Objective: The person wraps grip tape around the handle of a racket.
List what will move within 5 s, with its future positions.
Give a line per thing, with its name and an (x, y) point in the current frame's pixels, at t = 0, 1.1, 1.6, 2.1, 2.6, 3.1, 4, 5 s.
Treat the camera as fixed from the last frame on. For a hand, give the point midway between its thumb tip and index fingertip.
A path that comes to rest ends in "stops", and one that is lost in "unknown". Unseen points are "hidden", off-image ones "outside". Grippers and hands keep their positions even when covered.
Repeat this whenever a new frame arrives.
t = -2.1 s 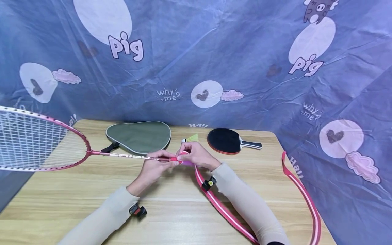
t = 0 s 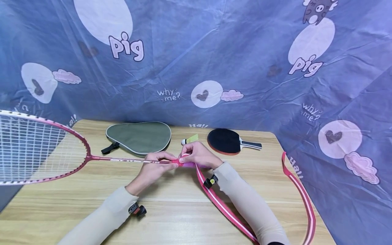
pink badminton racket: (98, 159) (119, 124) (123, 122) (124, 122) (122, 123) (122, 122) (118, 126) (119, 125)
red grip tape strip: (224, 210) (224, 216) (225, 221) (230, 215) (232, 215) (231, 215) (236, 213) (235, 211)
left hand: (181, 163) (185, 155) (187, 158) stops
right hand: (183, 161) (189, 159) (190, 160) (194, 160) (193, 159) (194, 160) stops

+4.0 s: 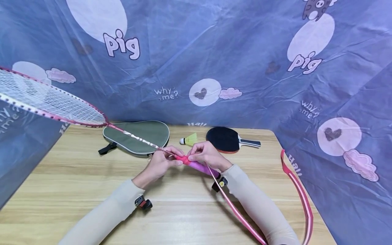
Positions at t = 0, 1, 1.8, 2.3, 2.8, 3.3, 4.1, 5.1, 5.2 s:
pink badminton racket: (114, 127) (115, 126) (116, 121) (116, 119) (121, 115) (120, 113) (114, 118) stops
red grip tape strip: (236, 212) (235, 211) (236, 206) (235, 209) (235, 206) (237, 204) (234, 210) (236, 205) (235, 203)

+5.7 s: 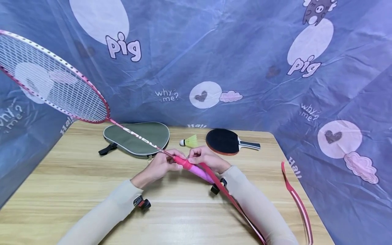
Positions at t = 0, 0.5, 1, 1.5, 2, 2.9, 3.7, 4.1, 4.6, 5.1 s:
pink badminton racket: (114, 122) (114, 120) (115, 120) (116, 119) (116, 119) (113, 120) (117, 112) (116, 115) (111, 117) (117, 112)

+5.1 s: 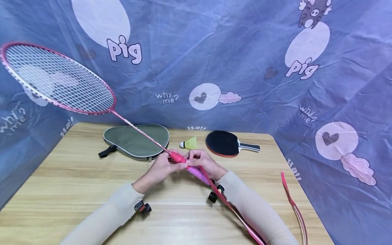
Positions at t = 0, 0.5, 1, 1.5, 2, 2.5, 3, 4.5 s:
pink badminton racket: (118, 115) (115, 120) (119, 115) (125, 110) (120, 114) (120, 114) (117, 114) (119, 112)
left hand: (188, 163) (188, 163) (187, 166) (185, 168) (185, 169) (186, 169) (188, 165) (186, 171)
right hand: (192, 165) (192, 165) (192, 170) (190, 172) (190, 172) (191, 171) (191, 170) (194, 173)

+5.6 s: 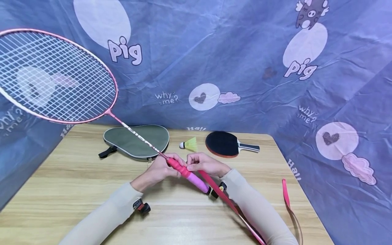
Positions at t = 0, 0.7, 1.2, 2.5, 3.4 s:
pink badminton racket: (114, 116) (108, 117) (109, 119) (113, 114) (114, 106)
left hand: (186, 171) (187, 162) (187, 165) (184, 172) (186, 162)

